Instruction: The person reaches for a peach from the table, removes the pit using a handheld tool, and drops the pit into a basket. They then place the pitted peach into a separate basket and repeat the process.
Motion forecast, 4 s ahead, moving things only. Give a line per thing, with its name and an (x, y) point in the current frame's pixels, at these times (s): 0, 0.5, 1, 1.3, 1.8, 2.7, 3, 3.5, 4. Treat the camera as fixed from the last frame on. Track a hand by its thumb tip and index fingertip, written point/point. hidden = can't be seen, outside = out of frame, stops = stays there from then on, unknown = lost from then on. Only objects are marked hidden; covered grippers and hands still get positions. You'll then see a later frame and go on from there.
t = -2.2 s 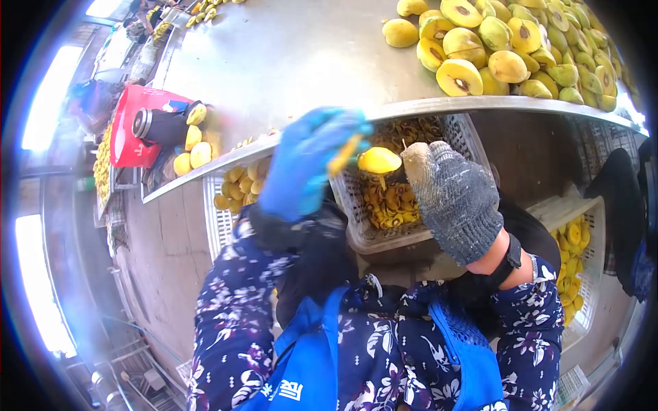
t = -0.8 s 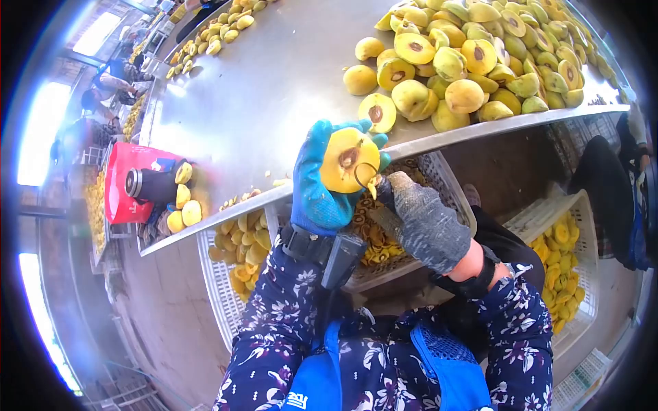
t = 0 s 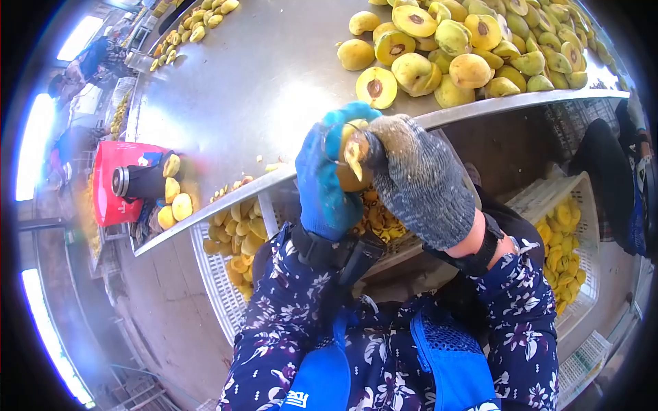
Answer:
black-handled pitting tool: (366, 150) (360, 161) (360, 175) (363, 178) (361, 179) (372, 210) (379, 225) (386, 197) (379, 192)
yellow peach half: (352, 156) (336, 150) (343, 159) (348, 161) (348, 159) (358, 179) (367, 187) (367, 176) (370, 168)
left hand: (345, 135)/(355, 111) (295, 125)/(333, 100) (311, 132)/(335, 109) (315, 134)/(342, 110) (322, 133)/(341, 110) (368, 152)/(386, 146) (381, 169)/(401, 162) (363, 137)/(392, 131) (355, 130)/(382, 120)
right hand: (370, 156)/(365, 135) (358, 182)/(364, 163) (349, 201)/(361, 179) (356, 193)/(366, 180) (348, 202)/(357, 175) (365, 242)/(363, 206) (375, 269)/(373, 257) (383, 228)/(382, 198) (382, 217)/(379, 188)

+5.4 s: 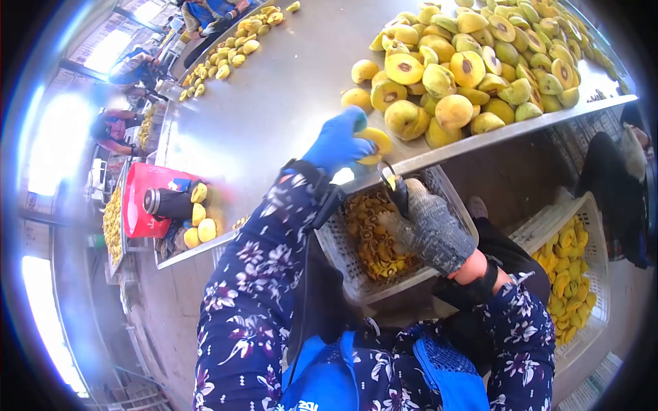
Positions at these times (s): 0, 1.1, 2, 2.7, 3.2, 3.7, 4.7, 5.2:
black-handled pitting tool: (395, 187) (372, 199) (374, 225) (374, 252) (377, 243) (389, 245) (382, 216) (372, 194)
yellow peach half: (371, 145) (352, 188) (363, 204) (372, 224) (358, 213) (246, 247) hidden hidden
yellow peach half: (357, 101) (357, 101) (357, 101) (357, 101) (357, 101) (357, 101) (324, 128) (347, 180)
left hand: (369, 147)/(367, 123) (324, 161)/(357, 151) (348, 170)/(376, 168) (368, 197)/(395, 206) (330, 163)/(385, 172) (242, 229)/(245, 218) (315, 113)/(333, 112) (317, 158)/(352, 142)
right hand: (384, 216)/(394, 196) (372, 215)/(376, 202) (365, 247)/(372, 219) (368, 286)/(369, 276) (366, 274)/(365, 256) (404, 242)/(406, 242) (375, 238)/(384, 215) (363, 217)/(374, 195)

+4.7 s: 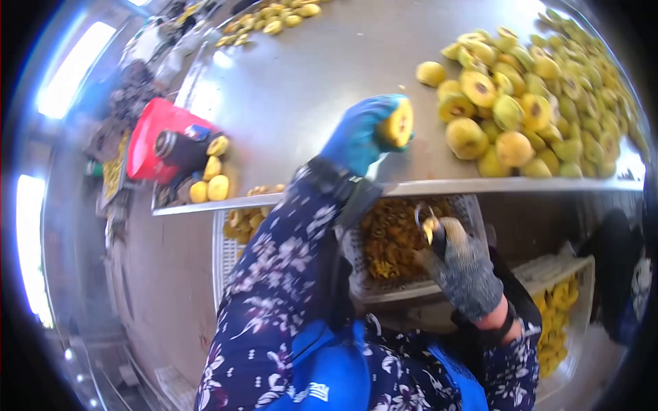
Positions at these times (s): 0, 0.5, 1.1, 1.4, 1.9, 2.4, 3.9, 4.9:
black-handled pitting tool: (433, 232) (428, 207) (415, 221) (411, 233) (413, 231) hidden (413, 260) (407, 268)
yellow peach half: (397, 122) (413, 187) (414, 201) (413, 208) (411, 202) (405, 203) (417, 231) hidden
left hand: (393, 104)/(411, 110) (396, 156)/(424, 148) (394, 166)/(425, 161) (413, 170)/(433, 181) (421, 187)/(423, 178) (416, 189)/(417, 174) (418, 203)/(440, 206) (476, 152)/(474, 118)
right hand: (420, 253)/(434, 231) (414, 228)/(428, 208) (408, 234)/(416, 222) (397, 249)/(409, 227) (394, 253)/(407, 222) unknown

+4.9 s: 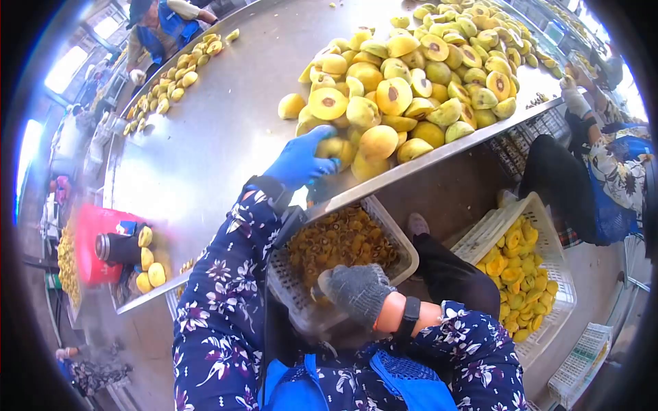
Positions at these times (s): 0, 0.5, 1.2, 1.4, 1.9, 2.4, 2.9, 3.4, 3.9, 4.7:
black-handled pitting tool: (320, 293) (309, 241) (295, 242) (291, 245) (295, 245) (299, 251) (313, 256) (354, 204) (306, 224) (290, 244)
yellow peach half: (333, 152) (261, 207) (270, 236) (269, 240) (251, 246) (156, 255) (158, 261) stops
yellow peach half: hidden (339, 157) (339, 157) (339, 157) (339, 157) (339, 157) (339, 157) (320, 155) (283, 212) (273, 233)
left hand: (338, 164)/(331, 132) (236, 205)/(248, 184) (245, 215)/(271, 200) (243, 218)/(265, 202) (241, 217)/(258, 199) (169, 262)/(164, 248) (324, 152)/(346, 121) (323, 166)/(325, 139) (256, 202)/(269, 198) (245, 212)/(270, 203)
right hand: (332, 300)/(335, 287) (300, 269)/(306, 240) (293, 254)/(298, 244) (286, 259)/(292, 245) (295, 264)/(285, 233) (292, 267)/(300, 253) (314, 274)/(314, 253) (329, 233)/(339, 204) (301, 246)/(304, 222) (287, 258)/(294, 246)

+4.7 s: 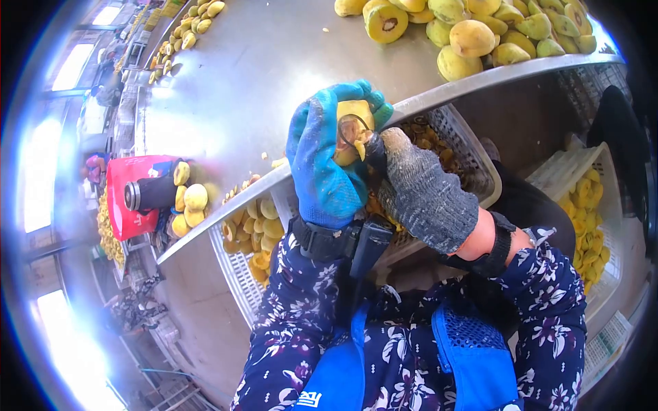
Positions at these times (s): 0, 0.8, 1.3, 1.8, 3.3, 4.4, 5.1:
black-handled pitting tool: (371, 151) (377, 186) (389, 202) (404, 214) (393, 138) (381, 179) (394, 203)
yellow peach half: (353, 132) (368, 157) (381, 159) (257, 183) hidden hidden hidden
yellow peach half: (387, 23) (387, 23) (387, 23) (387, 23) (357, 117) (372, 143) (381, 153)
left hand: (314, 99)/(349, 90) (344, 116)/(374, 119) (351, 120)/(401, 128) (247, 170)/(258, 156) (310, 100)/(336, 88) (337, 116)/(357, 91) (368, 134)/(396, 102)
right hand: (367, 170)/(377, 154) (369, 223)/(369, 186) (383, 255)/(374, 239) (414, 208)/(411, 202) (393, 156)/(391, 128) (375, 213)/(366, 163) (385, 259)/(380, 240)

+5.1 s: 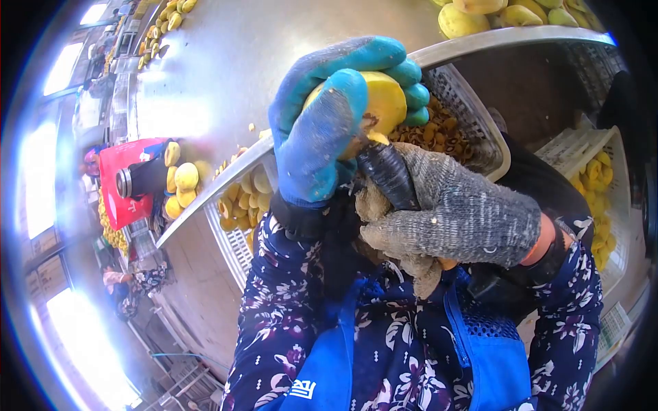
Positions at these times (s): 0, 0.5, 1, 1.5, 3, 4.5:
black-handled pitting tool: (387, 173) (391, 197) (380, 161) (404, 180) (393, 121) (383, 158)
yellow peach half: (365, 108) (356, 130) (352, 119) (216, 192) hidden hidden
yellow peach half: hidden hidden hidden hidden (273, 82) (354, 129)
left hand: (345, 83)/(384, 50) (365, 105)/(408, 80) (296, 69)/(371, 60) (239, 186)/(227, 165) (222, 75)/(271, 44) (338, 77)/(380, 90)
right hand: (374, 242)/(370, 217) (389, 256)/(389, 241) (387, 187)/(378, 148) (424, 172)/(422, 166) (413, 134)/(411, 119) (377, 198)/(374, 167)

